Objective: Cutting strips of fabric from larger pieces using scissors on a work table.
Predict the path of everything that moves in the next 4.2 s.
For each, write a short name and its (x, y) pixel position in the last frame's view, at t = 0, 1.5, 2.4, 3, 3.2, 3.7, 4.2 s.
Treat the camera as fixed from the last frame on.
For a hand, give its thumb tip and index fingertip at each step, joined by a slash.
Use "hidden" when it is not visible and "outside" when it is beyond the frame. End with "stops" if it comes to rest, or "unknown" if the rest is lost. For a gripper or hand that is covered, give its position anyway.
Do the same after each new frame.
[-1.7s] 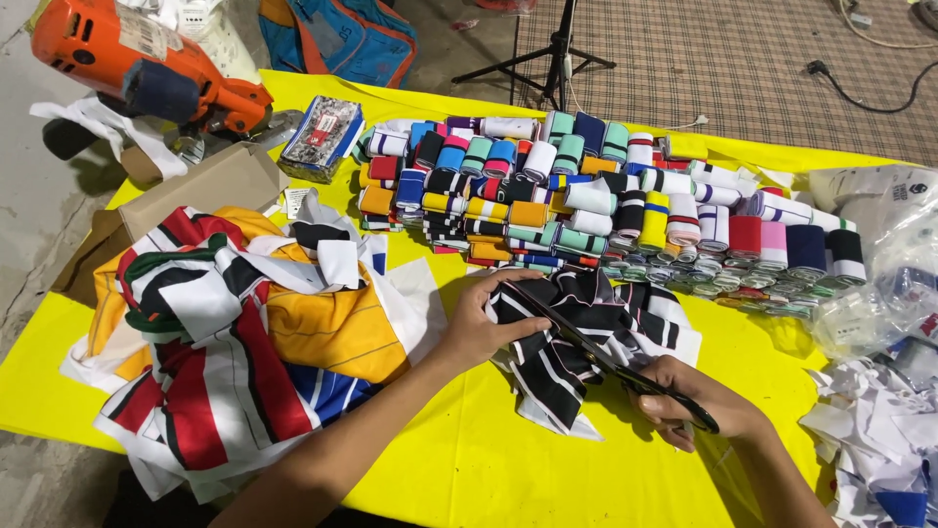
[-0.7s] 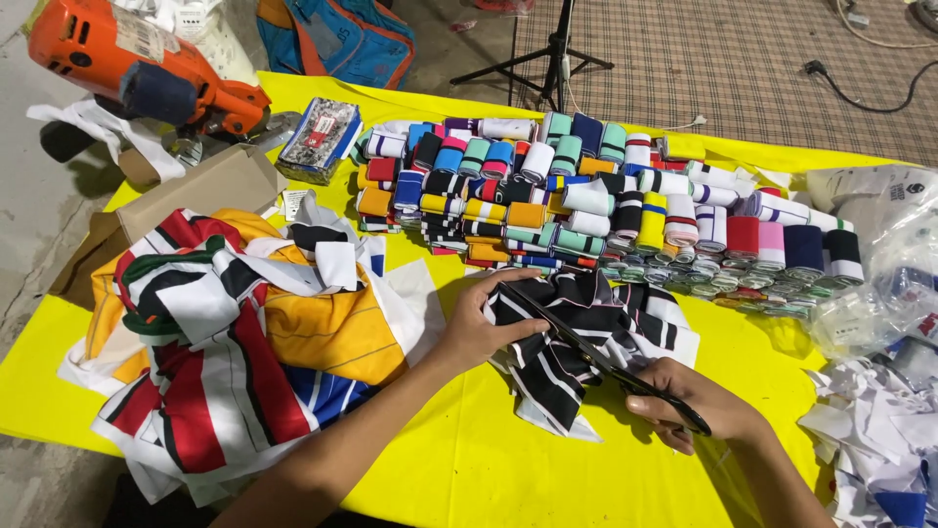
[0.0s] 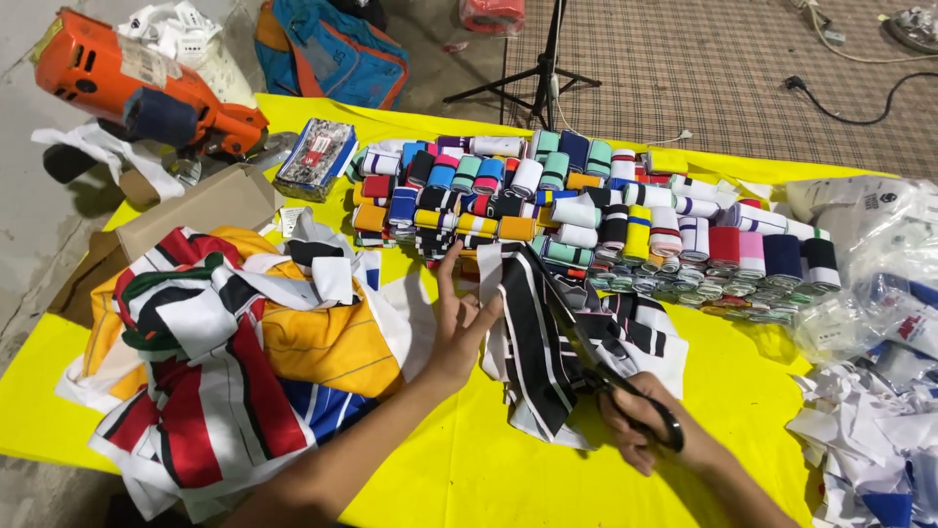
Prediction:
large black scissors: (598, 367) (564, 387) (563, 367) stops
black and white striped fabric: (548, 340) (538, 335) (541, 322) stops
left hand: (496, 300)/(460, 246) (520, 309)/(500, 260) (544, 293)/(525, 229) (538, 301)/(518, 232) (538, 306)/(519, 236) stops
right hand: (616, 397)/(628, 438) (581, 426)/(572, 459) (574, 414)/(561, 435) (591, 423)/(566, 438) (588, 425)/(566, 441) stops

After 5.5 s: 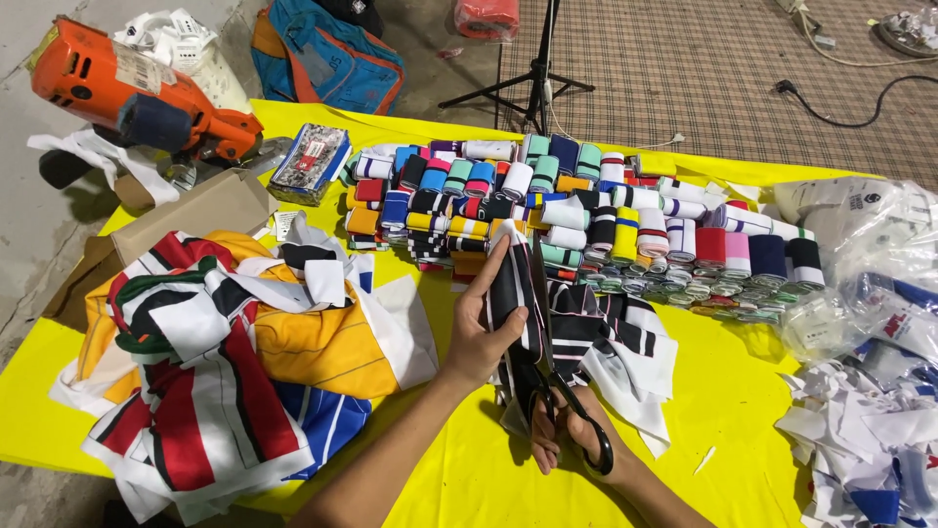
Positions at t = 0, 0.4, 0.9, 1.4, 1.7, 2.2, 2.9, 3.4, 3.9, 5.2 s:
left hand: (527, 313)/(509, 243) (529, 314)/(512, 244) (529, 314)/(513, 244) (529, 317)/(515, 247) (531, 313)/(515, 247) (513, 278)/(490, 235) (520, 291)/(499, 242) (522, 294)/(500, 244) (524, 296)/(501, 248) (528, 299)/(509, 248)
right hand: (569, 418)/(549, 435) (560, 412)/(558, 442) (552, 407)/(560, 440) (563, 413)/(554, 434) (563, 411)/(553, 432) (555, 419)/(550, 442) (561, 415)/(549, 442) (558, 417)/(544, 441) (554, 416)/(548, 438) (551, 411)/(555, 443)

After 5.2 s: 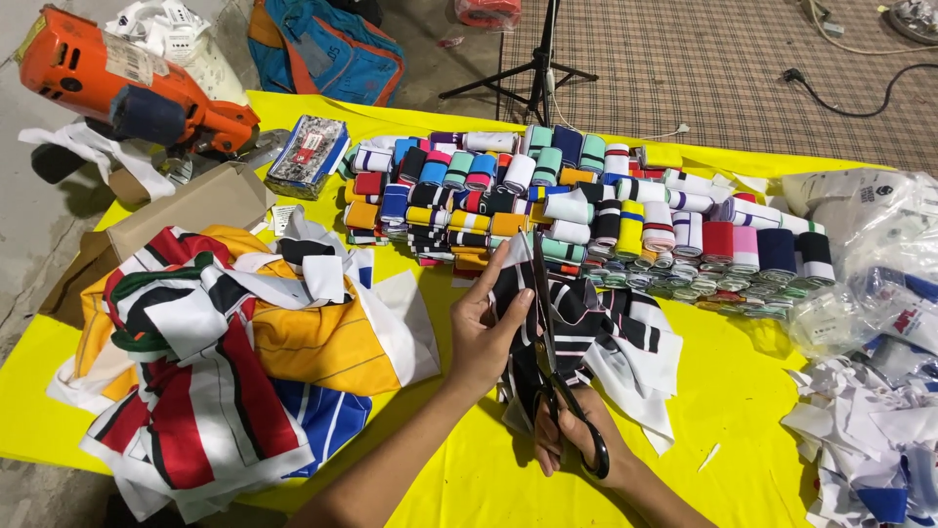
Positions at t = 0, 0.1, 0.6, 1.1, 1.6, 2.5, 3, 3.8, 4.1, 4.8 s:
large black scissors: (550, 362) (550, 361) (550, 360) (549, 357) (551, 354) (551, 352) (553, 352) (573, 346) (604, 316) (606, 314)
black and white striped fabric: (533, 329) (534, 328) (534, 329) (533, 329) (534, 329) (534, 331) (536, 333) (535, 337) (541, 347) (542, 347)
left hand: (529, 297)/(509, 244) (531, 299)/(510, 246) (530, 300)/(511, 247) (529, 301)/(512, 248) (531, 302)/(511, 246) (533, 305)/(518, 250) (533, 306)/(520, 252) (482, 285)/(462, 256) (540, 377)/(509, 321) (521, 348)/(510, 305)
right hand: (552, 411)/(556, 442) (558, 414)/(557, 442) (554, 410)/(561, 442) (550, 410)/(558, 440) (555, 411)/(565, 438) (559, 410)/(565, 432) (554, 402)/(570, 436) (581, 405)/(556, 411) (554, 369)/(561, 389) (553, 371)/(576, 377)

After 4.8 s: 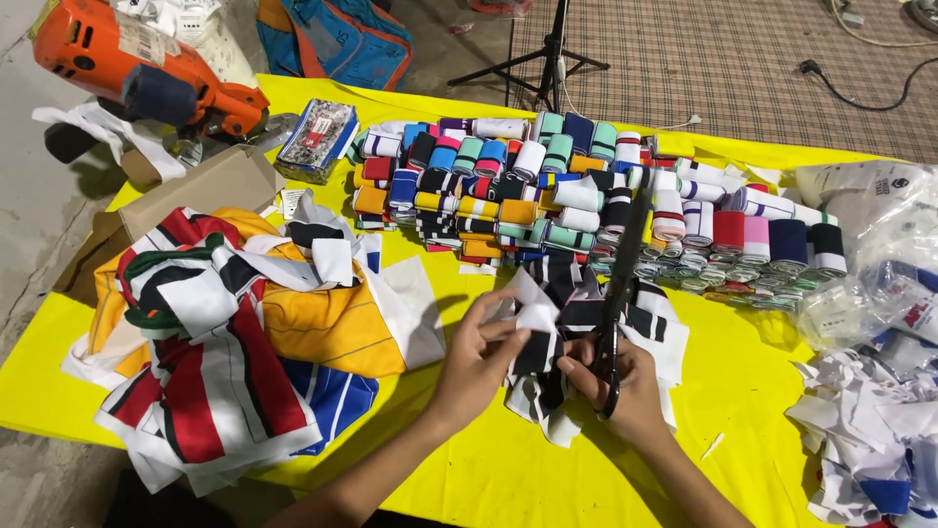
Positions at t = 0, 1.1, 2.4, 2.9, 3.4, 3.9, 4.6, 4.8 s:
large black scissors: (616, 305) (607, 299) (624, 289) (630, 287) (632, 287) (631, 290) (614, 310) (603, 305)
left hand: (530, 337)/(519, 295) (544, 332)/(530, 288) (549, 325)/(523, 320) (552, 329)/(531, 306) (554, 331)/(523, 304) (556, 328)/(524, 291) (535, 305)/(501, 290) (522, 298)/(515, 287)
right hand: (561, 361)/(584, 367) (574, 361)/(583, 362) (564, 342)/(586, 348) (563, 338)/(576, 338) (567, 339)/(589, 346) (571, 337)/(592, 347) (570, 382)/(597, 382) (559, 363)/(578, 368)

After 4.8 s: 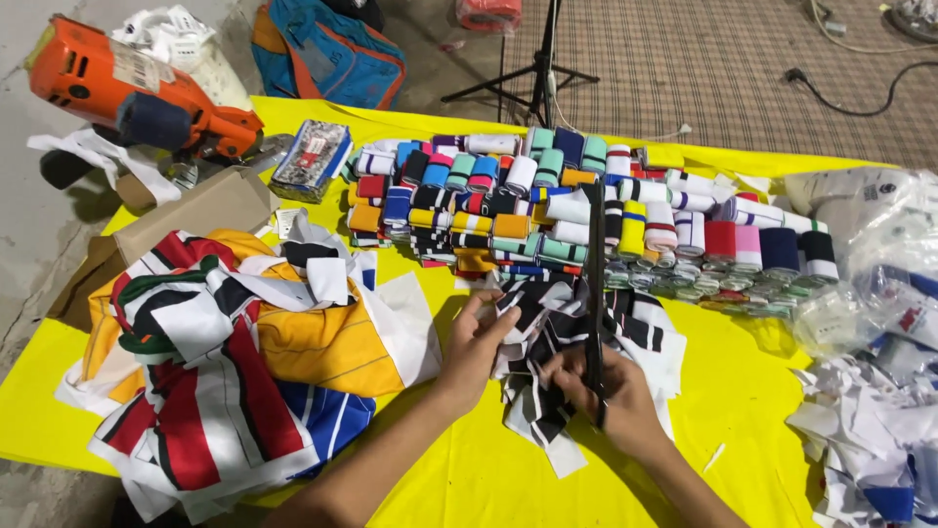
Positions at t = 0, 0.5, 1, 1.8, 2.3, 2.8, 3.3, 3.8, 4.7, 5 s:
large black scissors: (595, 315) (617, 301) (630, 297) (626, 296) (622, 285) (626, 285) (620, 289) (636, 291) (557, 329) (556, 331)
left hand: (515, 309)/(508, 298) (553, 356)/(535, 306) (542, 343)/(526, 295) (550, 366)/(536, 354) (555, 365)/(566, 345) (539, 343)/(548, 316) (552, 349)/(554, 321) (552, 347)/(553, 318) (528, 296)/(519, 280) (528, 300)/(522, 284)
right hand: (552, 375)/(572, 379) (563, 353)/(583, 362) (571, 350)/(590, 355) (575, 357)/(594, 359) (570, 347)/(587, 350) (567, 345)/(587, 347) (556, 359)/(578, 356) (565, 344)/(592, 350) (532, 407)/(562, 415) (529, 409)/(561, 415)

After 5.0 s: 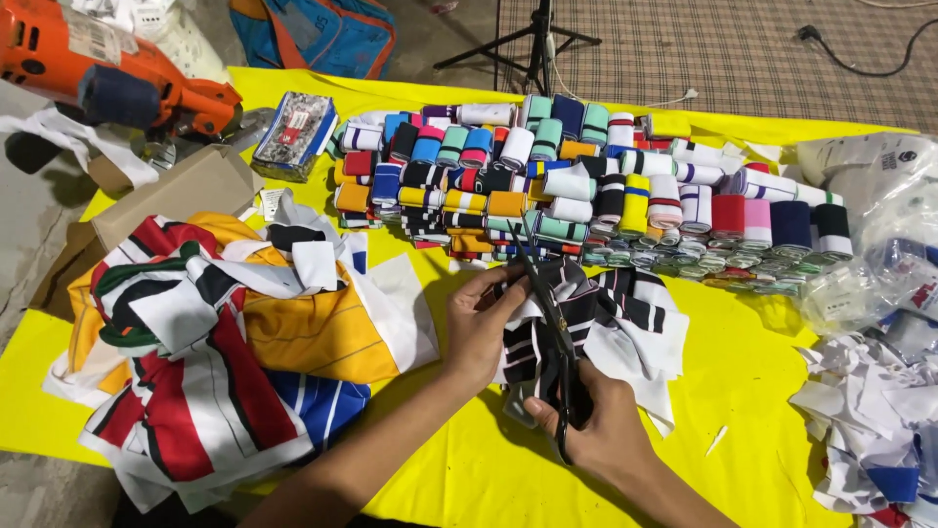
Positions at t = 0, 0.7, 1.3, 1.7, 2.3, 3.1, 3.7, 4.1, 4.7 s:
large black scissors: (555, 318) (552, 319) (552, 318) (553, 318) (579, 346) (607, 292) (611, 292) (632, 286) (618, 311)
left hand: (526, 288)/(520, 270) (527, 286)/(513, 268) (528, 285)/(512, 268) (527, 285)/(515, 270) (534, 301)/(514, 261) (552, 332)/(538, 277) (545, 346)/(540, 269) (555, 362)/(563, 290) (528, 330)/(539, 284)
right hand: (528, 400)/(561, 405) (529, 395)/(553, 401) (531, 396)/(570, 413) (532, 394)/(566, 415) (553, 391)/(579, 409) (570, 344)/(580, 357) (575, 344)/(576, 350) (584, 336)/(586, 342) (595, 369)/(606, 370)

